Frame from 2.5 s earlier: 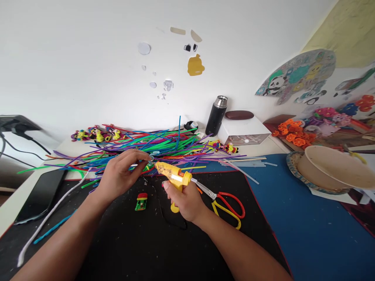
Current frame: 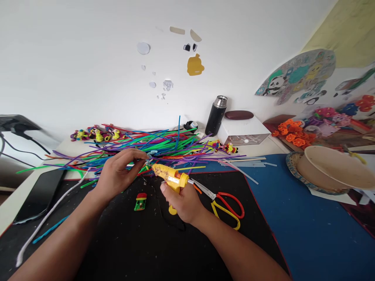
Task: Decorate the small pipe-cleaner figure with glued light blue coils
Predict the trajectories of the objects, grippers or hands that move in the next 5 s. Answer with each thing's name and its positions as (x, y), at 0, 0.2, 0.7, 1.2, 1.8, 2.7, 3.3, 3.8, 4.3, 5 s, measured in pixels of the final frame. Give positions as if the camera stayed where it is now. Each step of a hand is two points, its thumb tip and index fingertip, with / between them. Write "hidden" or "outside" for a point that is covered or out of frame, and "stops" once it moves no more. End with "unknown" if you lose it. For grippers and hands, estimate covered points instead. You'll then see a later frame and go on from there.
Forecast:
yellow hot glue gun: (172, 176) (172, 176) (173, 177) (172, 178) (173, 176) (172, 176) (172, 176) (173, 176) (178, 170) (180, 171)
left hand: (144, 159)/(148, 160) (144, 159)/(147, 160) (143, 158)/(148, 160) (144, 159)/(147, 160) (143, 159)/(146, 159) (145, 159)/(147, 160) (143, 159)/(146, 159) (142, 159)/(145, 159) (143, 157)/(142, 156) (152, 168)/(150, 166)
right hand: (159, 187)/(168, 196) (160, 186)/(169, 196) (161, 187)/(170, 196) (160, 189)/(170, 195) (160, 187)/(171, 194) (159, 187)/(171, 195) (159, 187)/(169, 195) (161, 186)/(170, 195) (166, 178)/(169, 191) (168, 178)/(173, 192)

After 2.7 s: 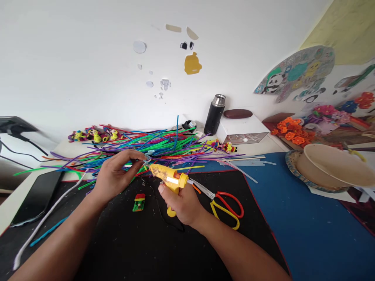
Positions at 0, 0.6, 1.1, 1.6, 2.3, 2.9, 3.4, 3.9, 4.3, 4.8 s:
yellow hot glue gun: (171, 176) (170, 177) (171, 176) (177, 170) (178, 171) (177, 171) (178, 171) (176, 171) (151, 202) (122, 228)
light blue pipe-cleaner coil: (148, 155) (148, 155) (147, 155) (143, 156) (151, 162) (150, 163) (150, 162) (147, 161) (118, 154) (137, 164)
left hand: (142, 159)/(145, 161) (141, 159)/(144, 160) (139, 159)/(142, 159) (140, 157)/(140, 156) (149, 169)/(147, 166) (150, 169)/(148, 167) (150, 168)/(146, 166) (146, 167)/(142, 164) (118, 157)/(116, 154) (133, 165)/(136, 165)
right hand: (157, 188)/(169, 196) (157, 188)/(167, 196) (159, 187)/(168, 195) (164, 179)/(168, 191) (166, 179)/(171, 192) (164, 180)/(174, 193) (165, 179)/(174, 192) (164, 180)/(172, 192) (142, 213)/(154, 217) (108, 257)/(131, 230)

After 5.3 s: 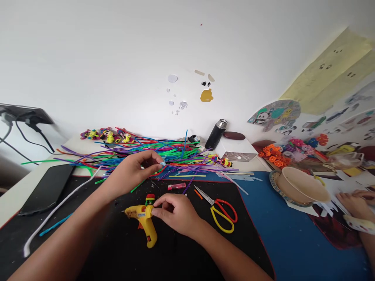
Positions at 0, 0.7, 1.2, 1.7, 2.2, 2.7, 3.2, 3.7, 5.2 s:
yellow hot glue gun: (144, 219) (144, 219) (144, 219) (144, 219) (144, 219) (144, 219) (145, 210) (120, 209) (131, 208)
light blue pipe-cleaner coil: (163, 163) (167, 165) (171, 170) (173, 171) (174, 172) (178, 174) (181, 176) (172, 182) (158, 192)
left hand: (163, 164)/(160, 165) (171, 165)/(162, 168) (174, 170)/(168, 173) (178, 172)/(170, 176) (179, 173)/(171, 177) (167, 166)/(161, 164) (153, 243)/(161, 237) (133, 239)/(139, 235) (156, 195)/(151, 200)
right hand: (149, 213)/(152, 209) (172, 179)/(170, 182) (171, 177)/(171, 178) (172, 178)/(172, 182) (172, 179)/(172, 183) (176, 178)/(177, 182) (181, 179)/(181, 183) (171, 186)/(173, 190) (159, 197)/(162, 200)

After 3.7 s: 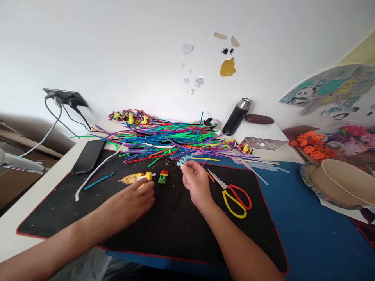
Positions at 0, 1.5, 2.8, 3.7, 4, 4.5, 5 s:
light blue pipe-cleaner coil: (182, 161) (169, 169) (165, 172) stops
left hand: (148, 205)/(154, 203) (166, 170)/(163, 175) (163, 172)/(160, 173) (163, 170)/(160, 172) (162, 171)/(159, 172) (162, 170)/(160, 172) (165, 173)/(166, 170)
right hand: (181, 164)/(183, 169) (169, 172)/(172, 176) (170, 174)/(168, 169) stops

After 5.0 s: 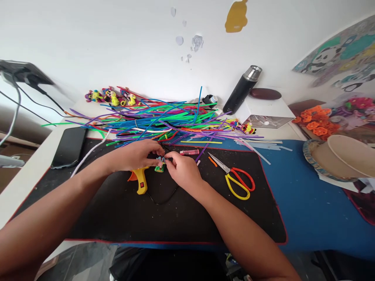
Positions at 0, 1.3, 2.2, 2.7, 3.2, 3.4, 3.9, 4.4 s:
light blue pipe-cleaner coil: (161, 159) (192, 121) (199, 127) stops
small green, yellow and red pipe-cleaner figure: (159, 167) (191, 130) (198, 135) stops
left hand: (163, 161)/(163, 157) (187, 135)/(191, 121) (196, 138)/(199, 126) (196, 138)/(200, 125) (197, 139)/(200, 126) (196, 139)/(200, 126) (199, 141)/(201, 125) (196, 132)/(194, 119)
right hand: (167, 161)/(164, 157) (189, 133)/(189, 140) (205, 132)/(200, 150) (206, 131)/(201, 156) (206, 130)/(202, 156) (207, 129)/(201, 154) (206, 129)/(198, 148) (205, 131)/(197, 146)

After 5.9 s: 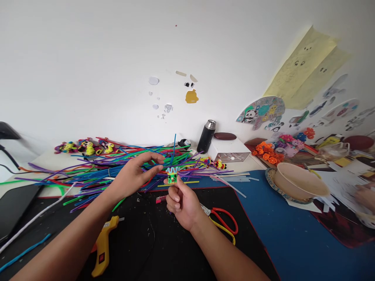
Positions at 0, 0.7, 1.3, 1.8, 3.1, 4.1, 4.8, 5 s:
left hand: (165, 165)/(163, 162) (170, 175)/(171, 167) (165, 165)/(165, 163) (163, 163)/(163, 162) (169, 176)/(171, 167) (170, 177)/(171, 171) stops
right hand: (177, 172)/(167, 185) (178, 172)/(178, 199) (176, 175)/(165, 187) (176, 174)/(164, 186) (178, 172)/(177, 202) stops

